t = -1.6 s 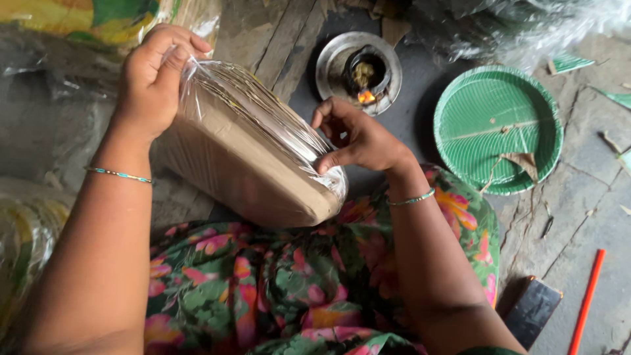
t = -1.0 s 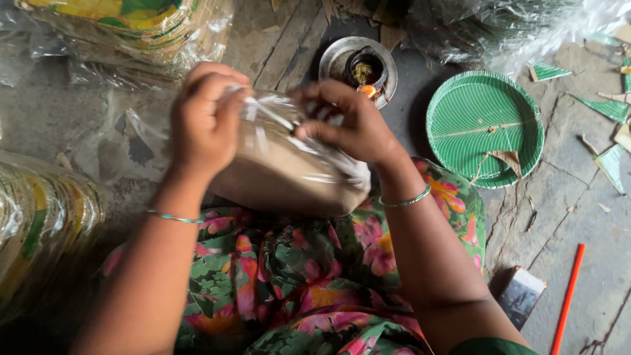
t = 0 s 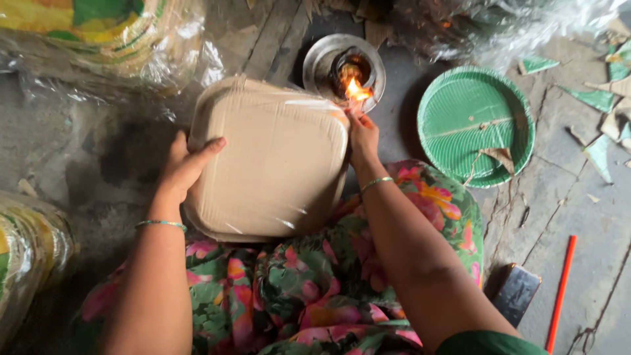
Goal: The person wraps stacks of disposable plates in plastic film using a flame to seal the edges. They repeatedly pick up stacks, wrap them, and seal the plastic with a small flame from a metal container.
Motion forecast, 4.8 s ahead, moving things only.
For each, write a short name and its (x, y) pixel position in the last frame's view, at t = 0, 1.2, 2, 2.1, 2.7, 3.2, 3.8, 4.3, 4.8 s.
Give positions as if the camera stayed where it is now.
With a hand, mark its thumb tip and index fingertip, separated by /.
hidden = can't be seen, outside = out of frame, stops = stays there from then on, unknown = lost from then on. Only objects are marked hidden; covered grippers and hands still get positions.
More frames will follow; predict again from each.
plastic-wrapped stack of yellow leaf-print square plates: (268, 160) (246, 182) (226, 140) (228, 139) (241, 253) (246, 228) (247, 185) (265, 179) (211, 169)
left hand: (224, 141)/(205, 131) (195, 216)/(160, 137) (187, 197)/(160, 168) (189, 211)/(180, 201) outside outside/(37, 108) (133, 112)/(142, 119) (195, 90)/(194, 101) (113, 68)/(129, 77)
right hand: (349, 99)/(341, 103) (316, 180)/(296, 149) (289, 177)/(296, 162) (292, 189)/(299, 186) (455, 72)/(446, 54) (371, 94)/(364, 92) (326, 108)/(324, 114) (342, 116)/(360, 123) (308, 162)/(301, 135)

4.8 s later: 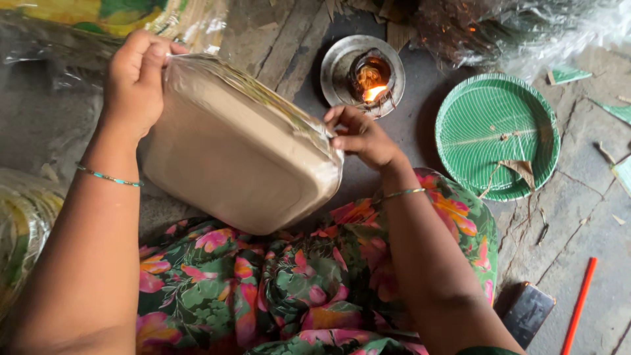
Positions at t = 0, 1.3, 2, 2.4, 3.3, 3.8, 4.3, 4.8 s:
plastic-wrapped stack of yellow leaf-print square plates: (242, 143) (291, 153) (209, 145) outside outside outside outside outside
left hand: (163, 43)/(175, 52) (242, 148)/(235, 144) (164, 219)/(117, 179) outside outside outside unknown
right hand: (332, 143)/(326, 117) (366, 99)/(364, 101) (379, 113)/(370, 102) (353, 96)/(351, 92) (333, 98)/(334, 95) (335, 104)/(336, 101) (329, 113)/(331, 110) (320, 129)/(322, 126)

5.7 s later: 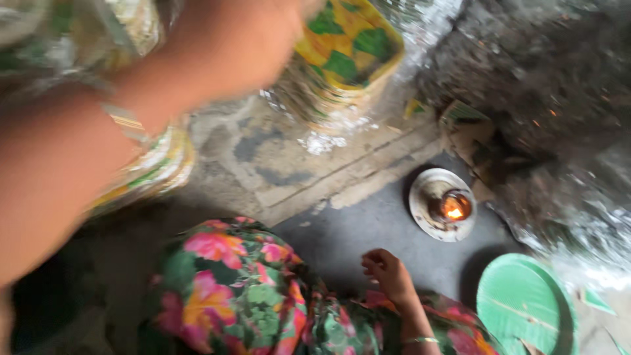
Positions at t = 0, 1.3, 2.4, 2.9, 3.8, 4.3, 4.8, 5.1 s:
plastic-wrapped stack of yellow leaf-print square plates: (345, 41) (305, 65) (353, 187) (342, 209) (362, 190) (368, 238) (427, 117) (517, 123)
left hand: (272, 61)/(296, 5) (385, 96)/(389, 100) (276, 106)/(278, 131) (306, 209)/(262, 185) (301, 198)/(297, 211) (273, 206)/(273, 201) (295, 115)/(286, 115) (308, 110)/(298, 114)
right hand: (366, 259)/(364, 256) (294, 127)/(303, 108) (454, 254)/(458, 254) (373, 240)/(421, 229) (394, 245)/(388, 254) (464, 275)/(455, 258) (481, 223)/(474, 215) (449, 201)/(440, 206)

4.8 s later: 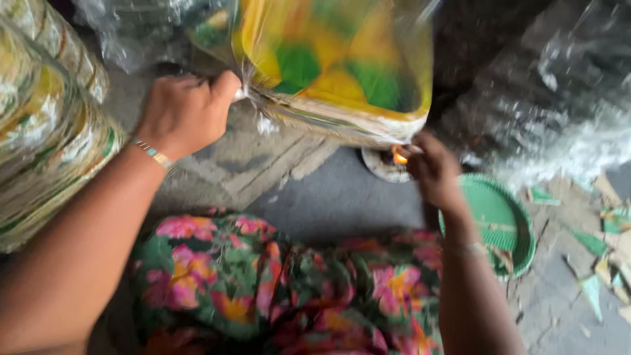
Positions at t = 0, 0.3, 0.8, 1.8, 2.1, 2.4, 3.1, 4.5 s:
plastic-wrapped stack of yellow leaf-print square plates: (333, 64) (405, 51) (304, 187) (318, 172) (319, 185) (318, 191) (315, 195) (295, 184)
left hand: (225, 92)/(218, 95) (240, 89)/(232, 95) (281, 109)/(280, 109) (320, 97)/(318, 103) (309, 113)/(301, 121) (294, 120)/(289, 127) (246, 112)/(267, 142) (244, 187)/(244, 129)
right hand: (414, 148)/(407, 142) (383, 136)/(378, 144) (369, 162)/(370, 163) (378, 178)/(386, 170) (361, 191)/(348, 167) (349, 224)/(340, 184) (363, 160)/(363, 148) (366, 202)/(372, 188)

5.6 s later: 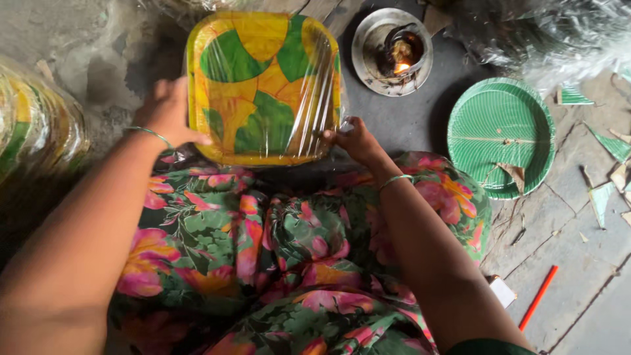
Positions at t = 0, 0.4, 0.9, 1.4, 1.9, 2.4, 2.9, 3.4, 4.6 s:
plastic-wrapped stack of yellow leaf-print square plates: (264, 89) (265, 87) (264, 73) (351, 73) (267, 120) (306, 120) (279, 110) (289, 131) (306, 117)
left hand: (208, 143)/(187, 77) (209, 159)/(200, 156) (186, 124)/(182, 123) outside outside/(181, 9) (265, 17)/(260, 26) outside/(220, 8) (270, 28)/(276, 29) (255, 97)/(243, 82)
right hand: (317, 130)/(343, 114) (316, 137)/(329, 146) (345, 132)/(336, 133) (468, 16)/(454, 25) (376, 67)/(375, 79) (396, 80)/(408, 89) (371, 88)/(386, 78) (333, 119)/(328, 93) (393, 82)/(389, 87)

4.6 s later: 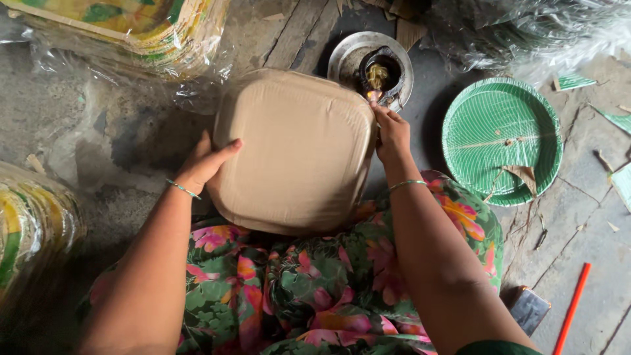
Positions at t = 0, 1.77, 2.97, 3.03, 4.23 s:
plastic-wrapped stack of yellow leaf-print square plates: (293, 151) outside hidden hidden hidden
plastic-wrapped stack of yellow leaf-print square plates: (104, 14) (104, 14) outside outside (236, 232)
left hand: (238, 143)/(226, 128) outside unknown
right hand: (374, 99)/(371, 104) (370, 120)/(368, 120) (309, 167)/(309, 145) (307, 166)/(309, 128) (275, 214)/(262, 204)

